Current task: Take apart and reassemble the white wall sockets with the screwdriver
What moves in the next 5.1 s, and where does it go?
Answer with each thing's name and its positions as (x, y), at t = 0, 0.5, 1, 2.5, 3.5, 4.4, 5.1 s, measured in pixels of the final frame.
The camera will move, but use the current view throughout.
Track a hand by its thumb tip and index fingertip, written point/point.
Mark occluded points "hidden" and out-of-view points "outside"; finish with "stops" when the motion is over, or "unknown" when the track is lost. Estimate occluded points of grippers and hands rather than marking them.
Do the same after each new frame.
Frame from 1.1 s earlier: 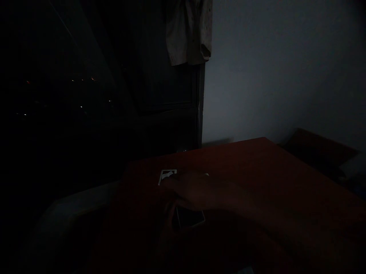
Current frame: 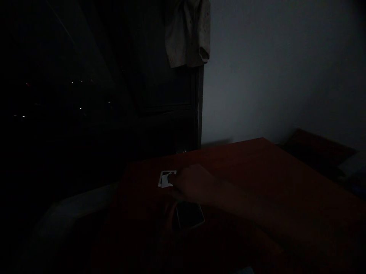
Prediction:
right hand: (172, 193)/(175, 186) (177, 194)/(174, 184) (182, 201)/(170, 183) (177, 191)/(180, 181) (183, 194)/(173, 176) (183, 198)/(173, 177) (186, 197)/(174, 179)

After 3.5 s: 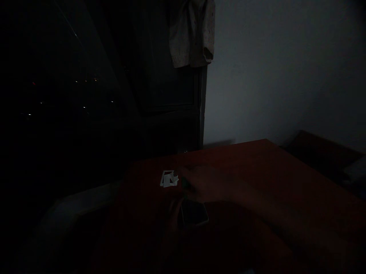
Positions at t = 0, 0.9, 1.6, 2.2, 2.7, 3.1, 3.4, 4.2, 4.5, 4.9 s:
green-handled screwdriver: (186, 187) (186, 189) (186, 189) (187, 187) (200, 183) (227, 186) (232, 188) (235, 189) (239, 194) hidden
right hand: (185, 194)/(176, 176) (186, 198)/(175, 176) (188, 197)/(177, 179) (183, 195)/(178, 183) (207, 185)/(197, 177) (238, 187)/(227, 176) (242, 190)/(232, 179) (239, 188)/(235, 181) (235, 183)/(232, 181) (198, 199)/(197, 202)

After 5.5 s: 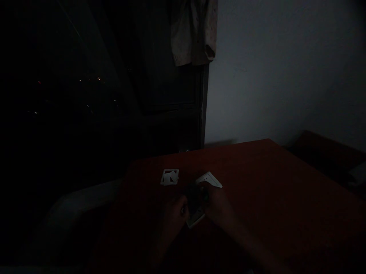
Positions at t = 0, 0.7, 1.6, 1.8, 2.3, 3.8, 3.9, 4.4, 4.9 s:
white mounting box: (194, 216) (194, 216) (194, 216) (194, 216) (194, 216) (139, 172) stops
dark switch base plate: (196, 198) (200, 194) (194, 203) (189, 206) (184, 206) (193, 202) (192, 203) (193, 206) (184, 209)
left hand: (182, 207)/(187, 208) (154, 208)/(158, 203) (195, 215)/(187, 188) (189, 214)/(184, 188) (183, 216)/(180, 192) (152, 176)/(145, 167) (165, 187)/(160, 174) (190, 219)/(187, 193) (185, 220)/(185, 196)
right hand: (201, 195)/(195, 189) (208, 193)/(202, 185) (199, 201)/(190, 191) (201, 200)/(192, 192) (199, 203)/(198, 205) (203, 205)/(199, 205) (202, 205)/(198, 205) (205, 205)/(198, 195) (226, 180)/(226, 189)

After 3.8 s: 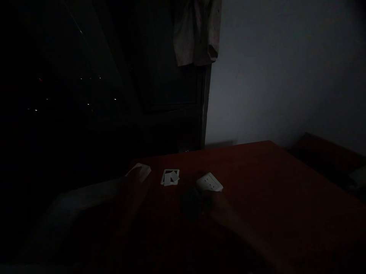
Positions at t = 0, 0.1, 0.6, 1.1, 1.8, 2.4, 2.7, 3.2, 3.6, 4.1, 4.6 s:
green-handled screwdriver: hidden hidden hidden (228, 197) (198, 197) (199, 197) (196, 197) (205, 197) (194, 201) (194, 202) (198, 200)
dark switch base plate: (194, 203) (193, 204) (194, 207) (185, 210) (186, 206) (186, 206) (186, 206) (185, 209) (187, 214) stops
white switch rocker: (168, 180) (168, 180) (168, 180) (168, 180) (168, 180) (174, 182) (188, 202) (186, 206) (189, 212) stops
left hand: (152, 176)/(145, 167) (166, 187)/(160, 174) (191, 220)/(188, 194) (185, 220)/(185, 197) (171, 185)/(173, 172) (178, 189)/(177, 176) (190, 209)/(188, 192) (188, 217)/(188, 196) (192, 222)/(190, 199) (190, 215)/(192, 202) (188, 215)/(189, 199)
right hand: (204, 206)/(199, 206) (203, 206)/(198, 206) (206, 206)/(199, 196) (228, 182)/(228, 190) (205, 212)/(199, 202) (205, 213)/(200, 202) (204, 211)/(199, 203) (200, 211)/(199, 210) (193, 211)/(192, 208) (193, 213)/(192, 206) (196, 208)/(194, 207)

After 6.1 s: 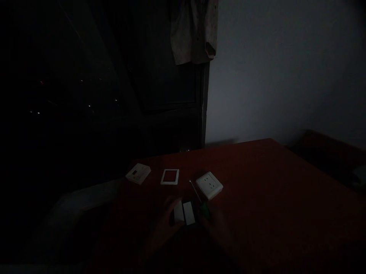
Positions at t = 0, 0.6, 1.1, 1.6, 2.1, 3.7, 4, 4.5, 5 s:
green-handled screwdriver: (202, 204) (202, 204) (194, 204) (194, 202) (194, 203) (203, 204) stops
white switch rocker: (179, 212) (181, 216) (181, 215) (182, 216) (183, 215) (183, 217) stops
white square cover frame: (170, 177) (170, 177) (170, 177) (170, 177) (170, 177) (171, 178) (174, 179) (189, 212) (189, 213)
left hand: (179, 221)/(182, 198) (176, 217)/(178, 201) (180, 213)/(179, 202) (179, 209)/(181, 201) (179, 210)/(182, 201) (172, 185)/(174, 170) (176, 186)/(176, 171) (189, 226)/(188, 199) (190, 226)/(188, 201)
right hand: (200, 212)/(199, 215) (200, 211)/(199, 214) (193, 210)/(193, 208) (193, 210)/(192, 203) (195, 209)/(193, 204) (202, 213)/(198, 210) (202, 212)/(199, 211) stops

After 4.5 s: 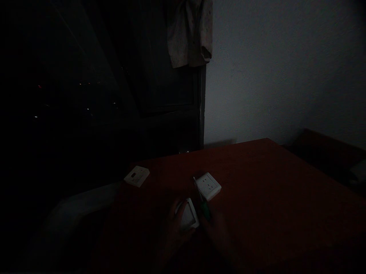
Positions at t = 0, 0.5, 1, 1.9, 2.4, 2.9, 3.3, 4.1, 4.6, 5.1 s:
green-handled screwdriver: (203, 204) (202, 205) (202, 204) (202, 205) (202, 204) (228, 188) (220, 181) (226, 225) (227, 237) (225, 241)
white switch rocker: (189, 215) (191, 216) (191, 214) (184, 209) (166, 204) (148, 199) (134, 195) stops
white switch rocker: (184, 220) (184, 219) (184, 218) (177, 213) (158, 207) (139, 200) (125, 195) stops
white square cover frame: (188, 214) (188, 215) (188, 214) (181, 210) (155, 201) (129, 193) stops
white five-hole wall socket: (209, 186) (209, 186) (209, 186) (209, 186) (209, 186) (209, 186) (206, 187) (195, 205) stops
left hand: (188, 228)/(187, 201) (189, 229)/(186, 202) (190, 229)/(187, 200) (182, 221)/(177, 196) unknown
right hand: (201, 212)/(198, 213) (202, 214)/(199, 215) (202, 214)/(199, 215) (201, 215)/(199, 215) (202, 216)/(199, 213) (221, 194)/(218, 194) (218, 186)/(217, 191) (232, 238)/(227, 223) (238, 261)/(229, 236) (235, 248)/(226, 232)

